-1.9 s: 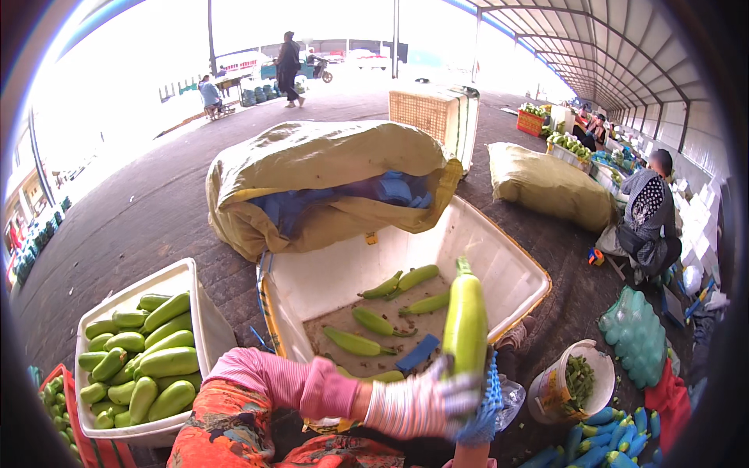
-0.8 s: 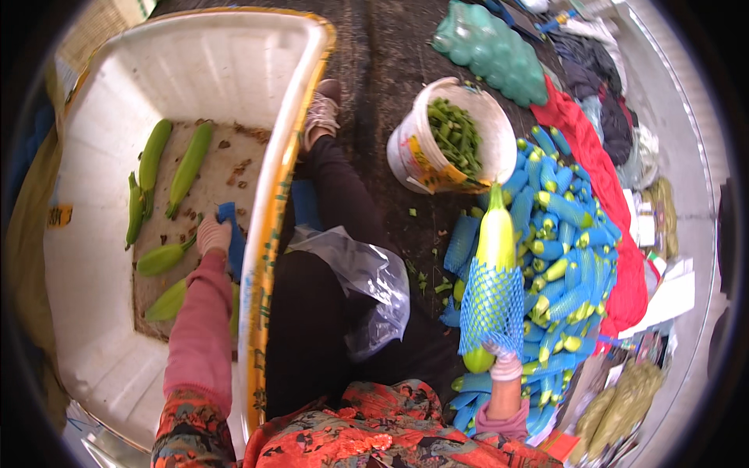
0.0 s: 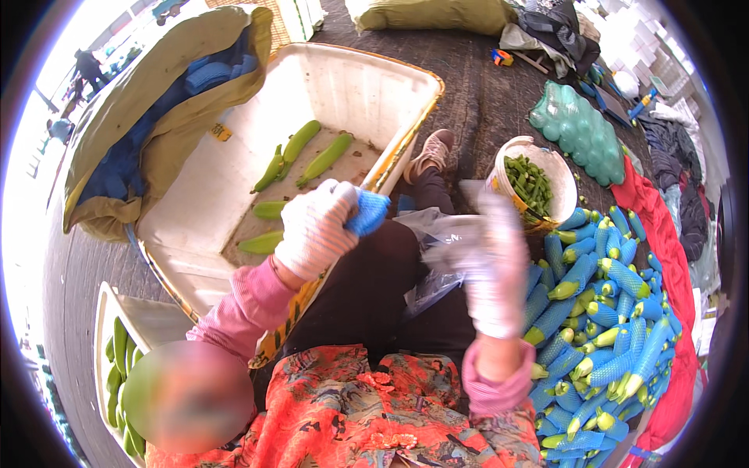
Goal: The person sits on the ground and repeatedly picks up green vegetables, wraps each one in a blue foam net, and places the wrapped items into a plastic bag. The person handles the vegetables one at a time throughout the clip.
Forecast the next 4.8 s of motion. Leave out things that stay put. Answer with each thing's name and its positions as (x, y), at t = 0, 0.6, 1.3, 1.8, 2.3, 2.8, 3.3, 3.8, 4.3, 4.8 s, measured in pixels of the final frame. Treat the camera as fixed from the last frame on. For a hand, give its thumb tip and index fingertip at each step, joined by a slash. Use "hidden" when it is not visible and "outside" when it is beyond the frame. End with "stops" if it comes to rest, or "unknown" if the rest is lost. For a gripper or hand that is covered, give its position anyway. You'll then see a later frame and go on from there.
green zucchini: (326, 158) (326, 158) (331, 157) (339, 153) (282, 159) (330, 244) (373, 188) (492, 202) (518, 279) hidden
blue foam net sleeve: (366, 212) (301, 175) (430, 131) (370, 124) (399, 153) (384, 296) (405, 247) (495, 220) (525, 268) hidden
blue foam net sleeve: hidden hidden hidden hidden hidden hidden hidden hidden (332, 181) (328, 234)
blue foam net sleeve: hidden hidden hidden hidden hidden hidden hidden hidden (296, 223) (332, 210)
left hand: (363, 216)/(352, 207) (278, 157)/(287, 149) (354, 150)/(334, 136) (342, 178)/(322, 145) (297, 203)/(276, 168) (320, 244)/(339, 236) (396, 342)/(385, 319) (251, 67)/(246, 69) (325, 190)/(321, 184) (345, 254)/(329, 245)
right hand: (468, 251)/(476, 209) (321, 209)/(315, 203) (437, 128)/(430, 121) (355, 106)/(344, 99) (384, 150)/(376, 148) (338, 294)/(324, 251) (363, 246)/(367, 218) (479, 255)/(488, 231) (520, 269)/(515, 273) (364, 258)/(368, 220)

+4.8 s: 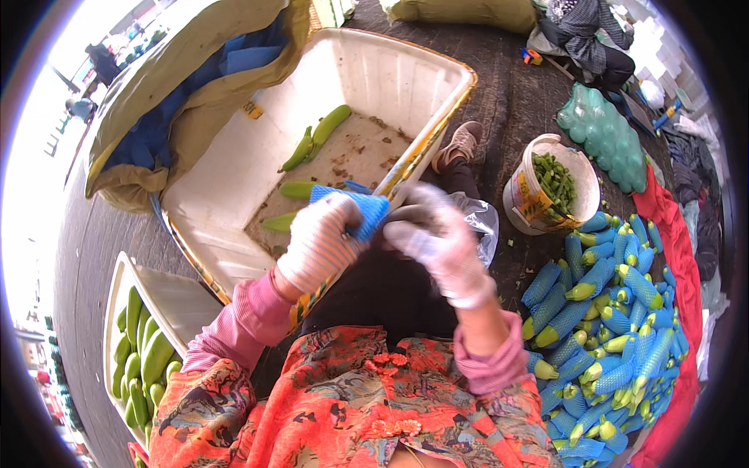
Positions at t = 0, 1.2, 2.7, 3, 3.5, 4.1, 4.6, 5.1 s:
green zucchini: (330, 125) (330, 125) (483, 231) (544, 258) (534, 290) hidden hidden hidden
blue foam net sleeve: (355, 211) (438, 103) (450, 222) (534, 246) (539, 272) hidden hidden hidden
blue foam net sleeve: (357, 187) (357, 187) (357, 187) (362, 217) (355, 171) (365, 229) (368, 138) (393, 129)
left hand: (371, 231)/(356, 221) (402, 131)/(392, 120) (433, 187)/(437, 189) (360, 202)/(354, 211) (353, 179)/(352, 166) (412, 283)/(412, 239) (448, 157)/(444, 150) (312, 197)/(313, 190)
right hand: (391, 232)/(395, 197) (426, 116)/(430, 117) (479, 242)/(477, 223) (528, 277)/(532, 267) (562, 276)/(554, 275) (397, 249)/(401, 213) (433, 209)/(437, 200) (392, 116)/(403, 112)

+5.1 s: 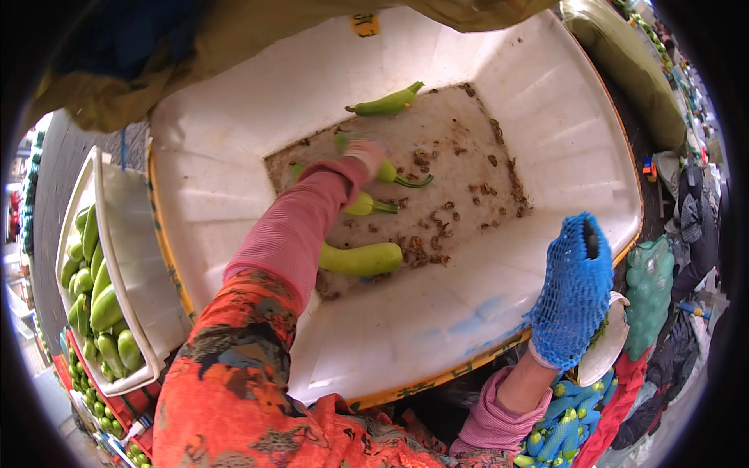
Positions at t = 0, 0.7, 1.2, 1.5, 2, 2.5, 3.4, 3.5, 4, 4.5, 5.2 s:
green zucchini with long curved stem: (372, 164) (564, 435) outside outside outside outside (543, 467) hidden hidden hidden hidden
blue foam net sleeve: (573, 290) (577, 372) (495, 448) outside (530, 436) outside (540, 452) hidden hidden hidden hidden
clear plastic bag: (500, 378) (500, 378) (500, 378) (500, 378) (500, 378) (500, 378) (480, 390) (484, 394) (442, 382) (453, 403) (455, 396)
left hand: (383, 168)/(388, 158) (556, 350)/(533, 285) (452, 393)/(420, 369) (479, 401)/(474, 363) (485, 444)/(533, 362) outside (512, 346)/(511, 351) (527, 338)/(526, 342) (497, 399)/(495, 387) outside/(490, 464) outside
right hand: (571, 231)/(578, 227) (626, 315)/(616, 275) (561, 416)/(559, 415) (593, 456)/(602, 429) (563, 412)/(579, 364) (486, 466)/(536, 420) (545, 461)/(551, 452) outside (437, 355)/(473, 354) (480, 361)/(482, 355) (466, 375)/(464, 365)

